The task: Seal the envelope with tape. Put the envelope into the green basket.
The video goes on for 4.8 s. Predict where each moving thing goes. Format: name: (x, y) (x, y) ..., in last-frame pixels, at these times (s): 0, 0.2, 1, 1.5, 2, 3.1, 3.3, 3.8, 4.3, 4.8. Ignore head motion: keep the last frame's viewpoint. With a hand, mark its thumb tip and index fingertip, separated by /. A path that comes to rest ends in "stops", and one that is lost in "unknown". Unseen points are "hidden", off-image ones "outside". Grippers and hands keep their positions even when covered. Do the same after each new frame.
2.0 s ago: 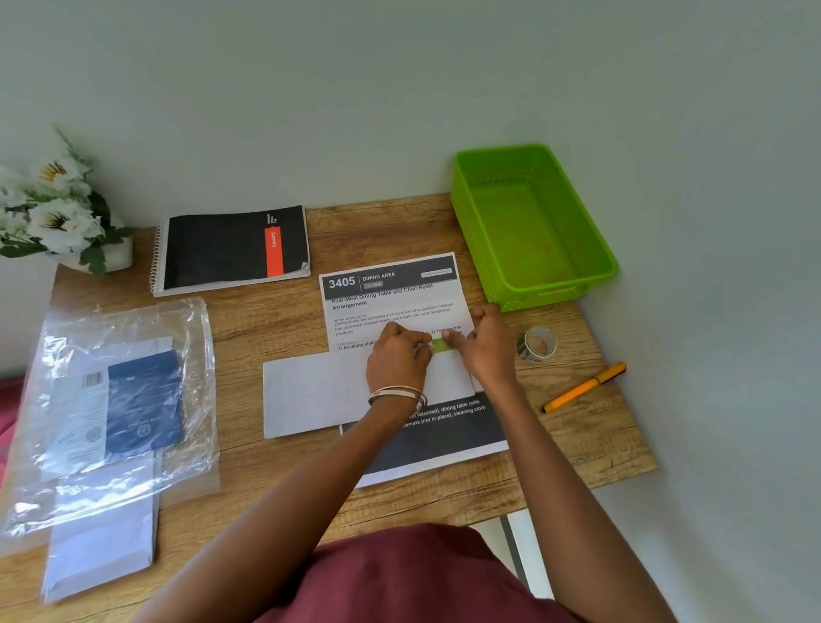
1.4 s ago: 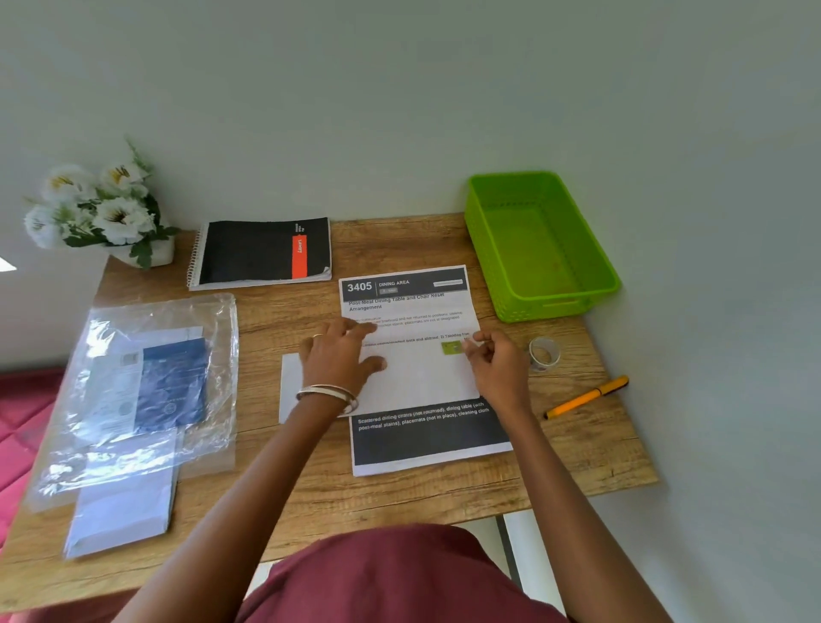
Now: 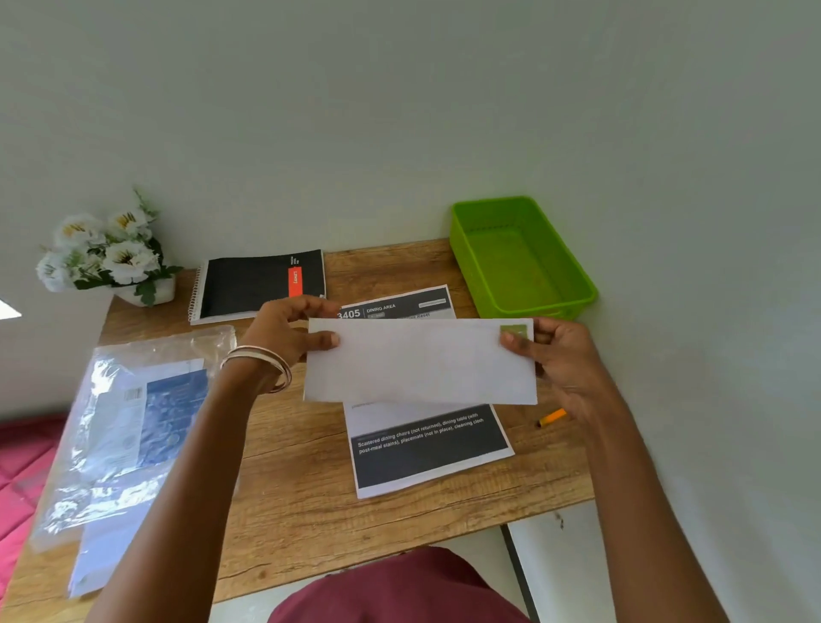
white envelope with green tape sticker: (421, 361) (448, 347) (543, 284) (521, 275) stops
printed paper sheet numbered 3405: (417, 409) (417, 409) (417, 409) (417, 409) (417, 409) (394, 392) (395, 374) (391, 387) (395, 392) (396, 406)
left hand: (337, 339)/(336, 312) (364, 307)/(366, 273) (486, 256)/(482, 254) (447, 279)/(450, 277) (379, 332)/(379, 324) (330, 377)/(318, 369) (327, 363)/(315, 353) (333, 370)/(326, 363) (334, 381)/(324, 360) (333, 376)/(308, 348)
right hand: (502, 335)/(502, 326) (547, 321)/(542, 322) (606, 291)/(598, 292) (566, 291)/(583, 295) (486, 330)/(487, 334) (443, 366)/(450, 364) (449, 365)/(460, 359) (438, 342)/(452, 315) (412, 306)/(419, 292) (446, 325)/(428, 321)

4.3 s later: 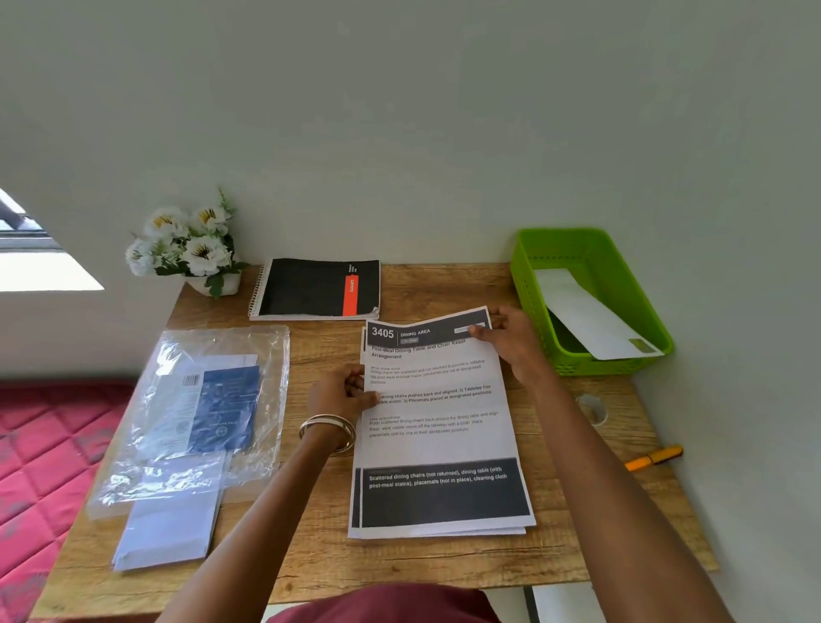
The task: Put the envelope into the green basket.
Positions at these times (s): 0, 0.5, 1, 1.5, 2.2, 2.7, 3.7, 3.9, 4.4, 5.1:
printed paper sheet numbered 3405: (437, 417) (437, 431) (431, 431) (432, 432) (433, 435) (437, 428) (429, 405) stops
left hand: (379, 397)/(372, 375) (379, 392)/(358, 360) (372, 398)/(374, 374) (385, 393)/(377, 371) (384, 404)/(376, 369) (385, 403)/(376, 369) (386, 386)/(374, 369) (393, 442)/(376, 368) (392, 451)/(375, 368) (406, 464)/(407, 409)
right hand: (467, 332)/(476, 319) (500, 357)/(483, 350) (470, 383)/(446, 369) (475, 390)/(454, 345) (495, 440)/(519, 431) (500, 432)/(511, 412) (496, 422)/(510, 433) (489, 426)/(507, 405) (446, 441)/(478, 417) (493, 425)/(509, 408)

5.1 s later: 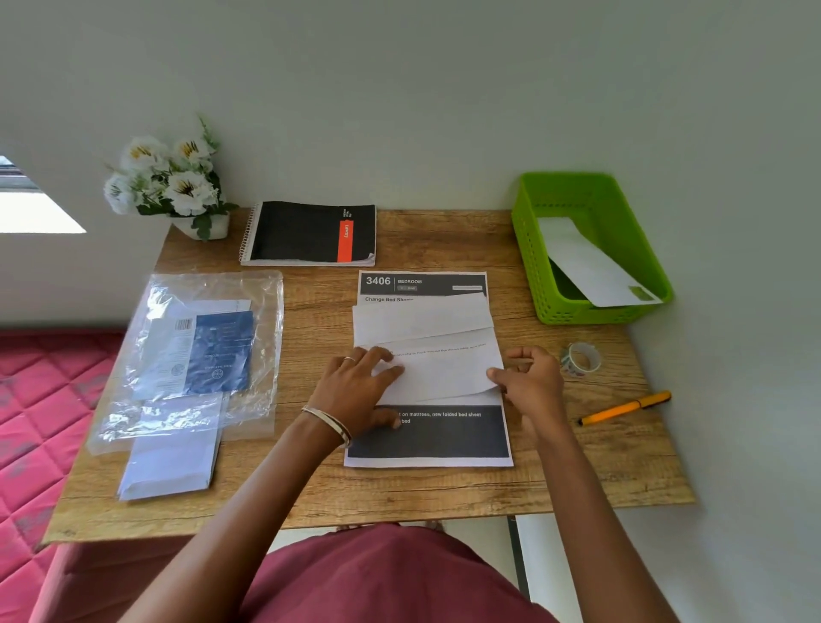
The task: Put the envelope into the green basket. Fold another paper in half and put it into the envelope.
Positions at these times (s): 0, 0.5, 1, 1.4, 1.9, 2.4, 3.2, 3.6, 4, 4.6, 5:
printed paper sheet numbered 3405: (426, 347) (425, 335) (423, 327) (423, 328) (425, 326) (425, 307) (412, 367) (405, 368) stops
left hand: (401, 406)/(403, 355) (373, 349)/(370, 330) (374, 342)/(376, 313) (374, 341)/(380, 311) (383, 357)/(382, 325) (378, 293)/(380, 290) (344, 353)/(342, 340) (330, 347)/(330, 338) (215, 403)/(206, 398) (196, 498)/(196, 489) (186, 480)/(198, 471)
right hand: (488, 370)/(505, 355) (518, 357)/(514, 336) (427, 340)/(422, 313) (433, 342)/(430, 308) (470, 340)/(473, 306) (479, 322)/(475, 308) (468, 349)/(478, 333) (468, 343)/(468, 327) (350, 373)/(339, 360) (258, 435)/(246, 418) (257, 433)/(246, 417)

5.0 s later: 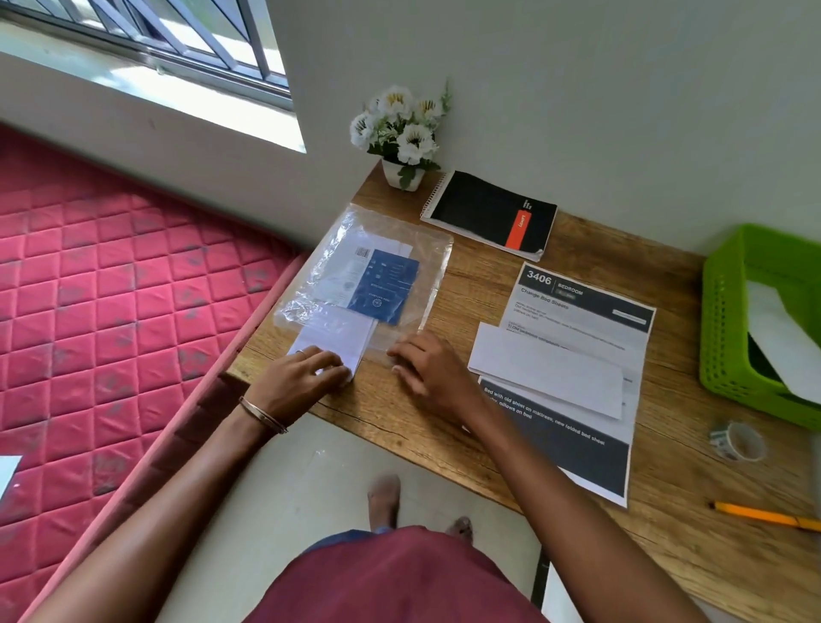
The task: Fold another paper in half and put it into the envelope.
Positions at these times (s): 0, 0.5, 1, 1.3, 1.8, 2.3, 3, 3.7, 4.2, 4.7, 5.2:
white envelope with yellow flap strip: (339, 326) (339, 324) (320, 300) (293, 265) (405, 220) (543, 278) (556, 316) (512, 302) (538, 316) (553, 328) (543, 340)
left hand: (335, 375)/(343, 373) (336, 348)/(341, 347) (275, 263)/(291, 263) (242, 158)/(261, 163) (311, 135)/(324, 138) (427, 223)/(434, 221) (603, 337)/(577, 261) (479, 271)/(463, 254) (465, 285)/(452, 272) (484, 293)/(453, 238) (538, 385)/(576, 289)
right hand: (397, 364)/(392, 348) (382, 369)/(377, 344) (386, 360)/(387, 339) (389, 359)/(388, 338) (454, 330)/(459, 304) (623, 320)/(628, 303) (644, 284)/(624, 266) (615, 362)/(629, 329) (640, 350)/(652, 327) (646, 365)/(661, 339) (641, 358)/(655, 338)

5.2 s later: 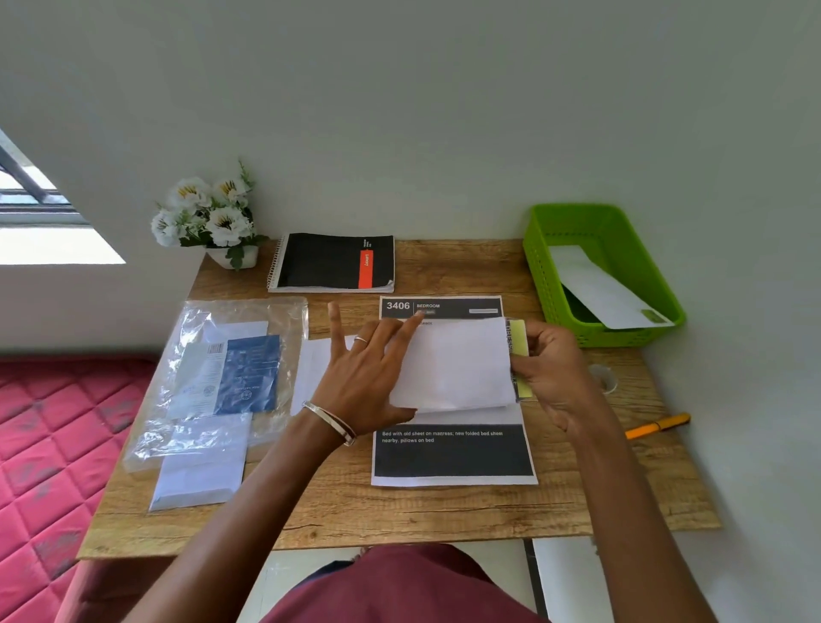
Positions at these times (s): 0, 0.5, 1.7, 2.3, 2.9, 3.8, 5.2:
printed paper sheet numbered 3405: (430, 397) (430, 397) (430, 397) (425, 388) (518, 306) (505, 342) hidden
white envelope with yellow flap strip: (408, 367) (391, 363) (357, 362) (333, 364) (327, 362) (331, 374) (389, 395)
left hand: (419, 411)/(414, 312) (411, 402)/(404, 313) (391, 387)/(370, 323) (362, 394)/(334, 327) (356, 397)/(326, 325) (363, 413)/(337, 339) (422, 433)/(391, 338)
right hand: (484, 353)/(485, 332) (502, 347)/(487, 335) (520, 309)/(518, 314) (472, 384)/(489, 383) (591, 322)/(600, 303) (581, 327)/(579, 309) (523, 349)/(497, 351)

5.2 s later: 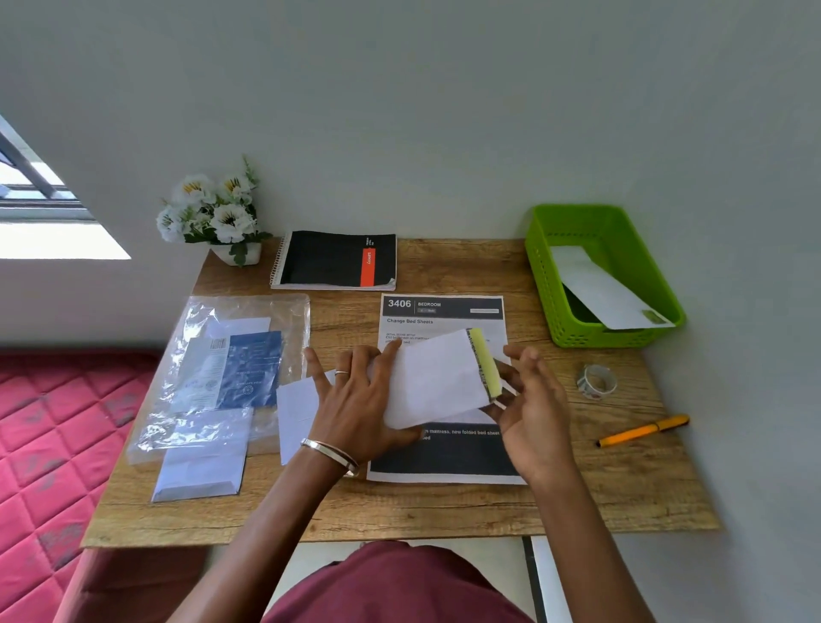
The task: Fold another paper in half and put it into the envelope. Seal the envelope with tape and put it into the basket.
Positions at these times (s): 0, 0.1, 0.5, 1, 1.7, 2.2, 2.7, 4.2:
white envelope with yellow flap strip: (389, 392) (386, 392) (383, 396) (430, 344) (433, 326) (435, 364) (435, 381) (440, 385)
small roll of patterned tape: (595, 382) (595, 382) (595, 382) (595, 382) (595, 382) (595, 382) (595, 382) (581, 367)
left hand: (421, 430)/(391, 336) (425, 429)/(393, 331) (429, 433)/(397, 335) (445, 398)/(421, 325) (362, 309)/(378, 312) (345, 347)/(354, 352) (403, 394)/(402, 365) (527, 377)/(528, 363)
right hand: (522, 348)/(496, 349) (521, 355)/(498, 350) (466, 381)/(481, 356) (498, 339)/(498, 335) (482, 332)/(487, 315) (520, 354)/(530, 341) (483, 383)/(493, 362) (561, 397)/(567, 379)

